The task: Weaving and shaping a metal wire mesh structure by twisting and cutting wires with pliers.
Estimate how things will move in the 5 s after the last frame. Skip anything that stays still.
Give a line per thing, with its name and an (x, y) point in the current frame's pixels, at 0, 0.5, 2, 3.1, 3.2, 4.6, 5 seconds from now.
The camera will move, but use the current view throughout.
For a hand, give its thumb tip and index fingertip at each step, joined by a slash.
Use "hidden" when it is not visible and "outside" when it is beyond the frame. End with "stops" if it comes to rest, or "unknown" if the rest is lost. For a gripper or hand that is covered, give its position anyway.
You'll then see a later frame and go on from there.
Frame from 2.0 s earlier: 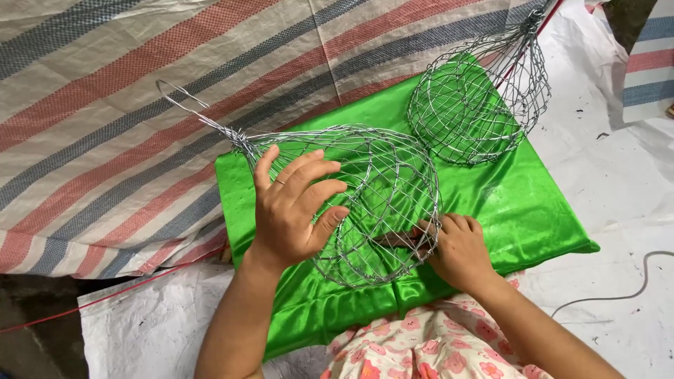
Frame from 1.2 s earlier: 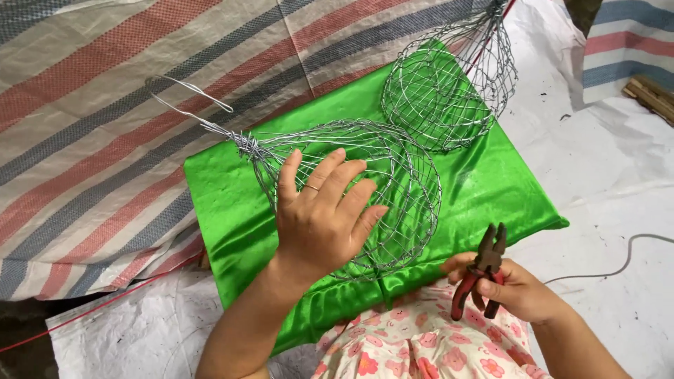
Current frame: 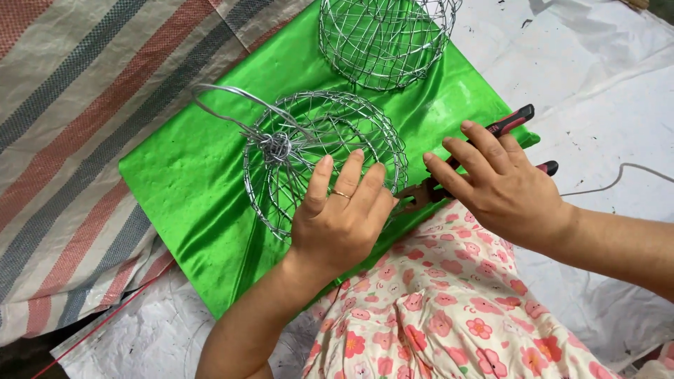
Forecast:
silver wire mesh basket with hook: (321, 160) (321, 157) (301, 154) (259, 178) (260, 179) (266, 179) (269, 179)
red and black handled pliers: (448, 183) (451, 169) (427, 216) (381, 256) (377, 254) (397, 243) (378, 225)
left hand: (386, 185)/(383, 181) (388, 178)/(382, 175) (372, 180)/(348, 176) (304, 219)/(286, 235) (306, 220)/(288, 238) (317, 231)/(297, 247) (321, 233)/(303, 245)
right hand: (462, 179)/(432, 152) (455, 169)/(407, 144) (431, 238)/(417, 219) (394, 285)/(365, 259) (388, 283)/(364, 256) (413, 260)/(389, 219) (391, 233)/(375, 197)

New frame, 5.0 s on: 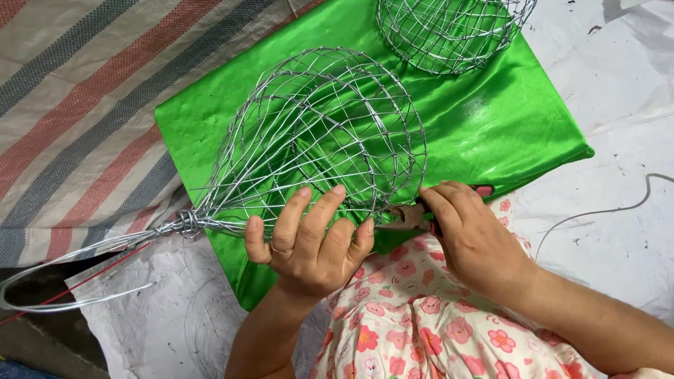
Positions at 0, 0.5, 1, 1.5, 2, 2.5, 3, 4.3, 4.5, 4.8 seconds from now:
silver wire mesh basket with hook: (321, 149) (314, 153) (314, 155) (317, 155) (320, 156) (324, 156) (324, 153) (285, 141) (268, 144) (265, 148)
red and black handled pliers: (419, 216) (416, 220) (414, 226) (414, 226) (420, 230) (425, 233) (422, 234) (433, 241) (431, 243) (414, 254)
left hand: (368, 215)/(344, 223) (365, 226)/(342, 232) (365, 232)/(342, 234) (364, 232)/(340, 236) (371, 240)/(350, 246) (375, 241)/(353, 246) (375, 248)/(351, 244) (322, 206)/(285, 209) (295, 206)/(265, 201) (305, 203)/(270, 202)
right hand: (430, 226)/(422, 187) (429, 232)/(419, 192) (425, 234)/(414, 199) (426, 236)/(413, 199) (432, 242)/(419, 204) (433, 245)/(420, 210) (438, 230)/(415, 204) (430, 269)/(421, 230) (428, 269)/(418, 233) (415, 279)/(401, 243)

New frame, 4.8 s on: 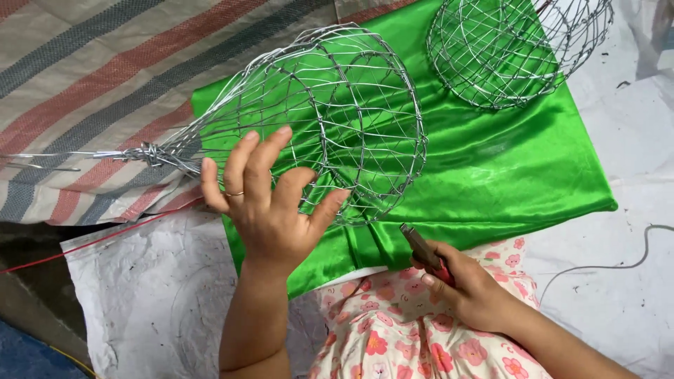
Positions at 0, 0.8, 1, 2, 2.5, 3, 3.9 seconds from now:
silver wire mesh basket with hook: (319, 126) (328, 123) (320, 117) (315, 111) (290, 112) (279, 113) (299, 134)
red and black handled pliers: (430, 259) (454, 233) (456, 228) (458, 226) (456, 224) (449, 222) (449, 233)
left hand: (350, 187)/(311, 181) (390, 188)/(328, 169) (379, 176)/(321, 153) (375, 168)/(337, 150) (350, 165)/(316, 145) (351, 158)/(316, 135) (348, 164)/(309, 132)
right hand: (428, 284)/(417, 247) (445, 242)/(440, 220) (446, 235)/(440, 218) (448, 229)/(440, 214) (445, 227)/(437, 210) (438, 225)/(432, 207) (439, 235)/(433, 216)

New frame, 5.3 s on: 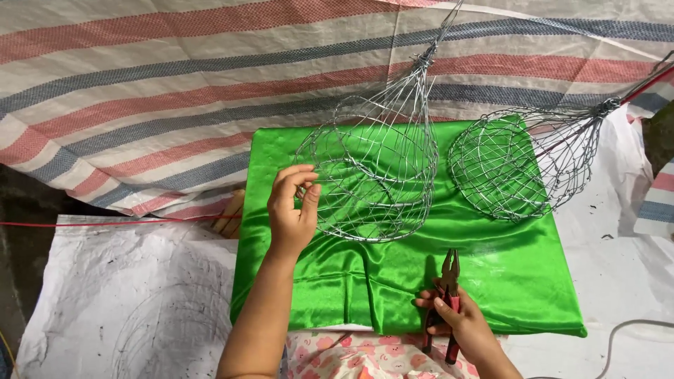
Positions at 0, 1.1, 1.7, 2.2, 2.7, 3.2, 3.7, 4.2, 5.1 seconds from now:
silver wire mesh basket with hook: (371, 163) (418, 207) (394, 214) (395, 223) (394, 224) (392, 224) (392, 222) (386, 216) (372, 210)
red and black handled pliers: (447, 301) (446, 311) (497, 336) (464, 300) (447, 291) (444, 290) (443, 291) (445, 285) (481, 284)
left hand: (320, 185)/(314, 175) (398, 220)/(403, 222) (402, 234)/(404, 227) (410, 270)/(413, 258) (408, 277)/(411, 265) (402, 274)/(405, 265) (406, 275)/(409, 267) (403, 267)/(410, 256) (366, 246)/(382, 240)
right hand: (438, 300)/(435, 282) (437, 311)/(434, 291) (504, 373)/(471, 329) (487, 342)/(467, 311) (487, 326)/(463, 291) (480, 319)/(456, 289) (469, 315)/(457, 293) (470, 318)/(457, 289) (496, 316)/(495, 287)

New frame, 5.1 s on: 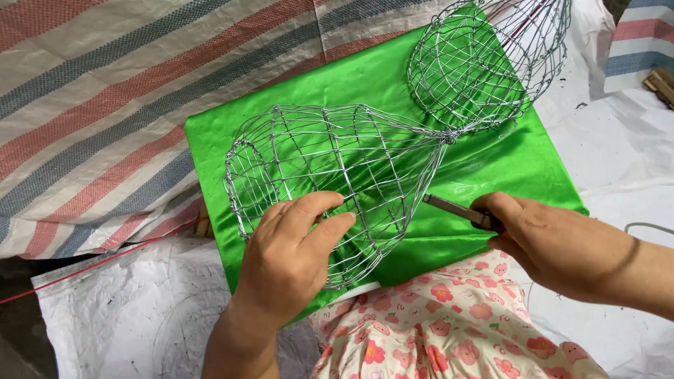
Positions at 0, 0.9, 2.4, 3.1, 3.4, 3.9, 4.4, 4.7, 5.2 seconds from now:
red and black handled pliers: (472, 216) (442, 218) (444, 218) (445, 217) (469, 221) (475, 245) (463, 253) (450, 251) (433, 228)
left hand: (334, 230)/(348, 218) (337, 237)/(356, 218) (347, 241)/(363, 225) (354, 244)/(368, 226) (332, 235)/(348, 223) (344, 227)/(344, 220) (348, 221)/(348, 214) (370, 236)/(362, 216) (371, 232)/(363, 216)
right hand: (494, 244)/(486, 214) (456, 247)/(452, 237) (448, 251)/(459, 240) (452, 247)/(462, 238) (469, 247)/(477, 250) (476, 273)/(467, 272) (462, 277)/(453, 277) (445, 275)/(442, 274) (443, 242)/(440, 217)

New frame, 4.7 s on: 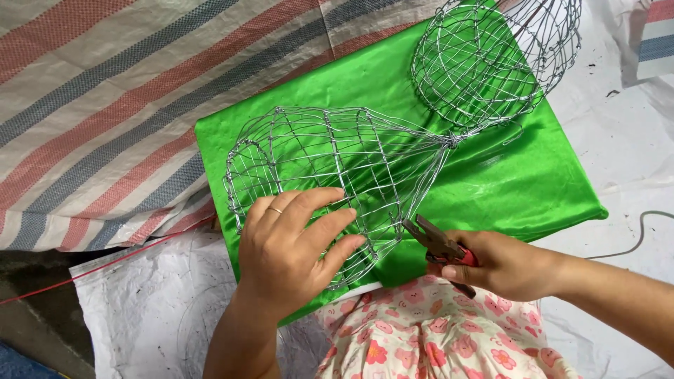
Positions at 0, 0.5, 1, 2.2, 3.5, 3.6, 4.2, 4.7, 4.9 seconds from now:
silver wire mesh basket with hook: (326, 187) (325, 187) (325, 187) (358, 171) (344, 171) stops
red and black handled pliers: (449, 249) (432, 226) (434, 223) (441, 238) (439, 228) (439, 227) (444, 228) stops
left hand: (361, 235)/(351, 216) (361, 231)/(352, 216) (349, 230)/(342, 236) (378, 212)/(365, 205) (378, 218)/(364, 225) (378, 218)/(365, 226) (382, 216)/(367, 227) (385, 214)/(367, 223) (389, 214)/(372, 225)
right hand: (443, 274)/(440, 273) (442, 241)/(439, 216) (436, 235)/(443, 215) (459, 253)/(464, 238) (443, 249)/(442, 235) (441, 253)/(443, 236) (450, 252)/(446, 236) (447, 255)/(454, 245) (446, 255)/(457, 246)

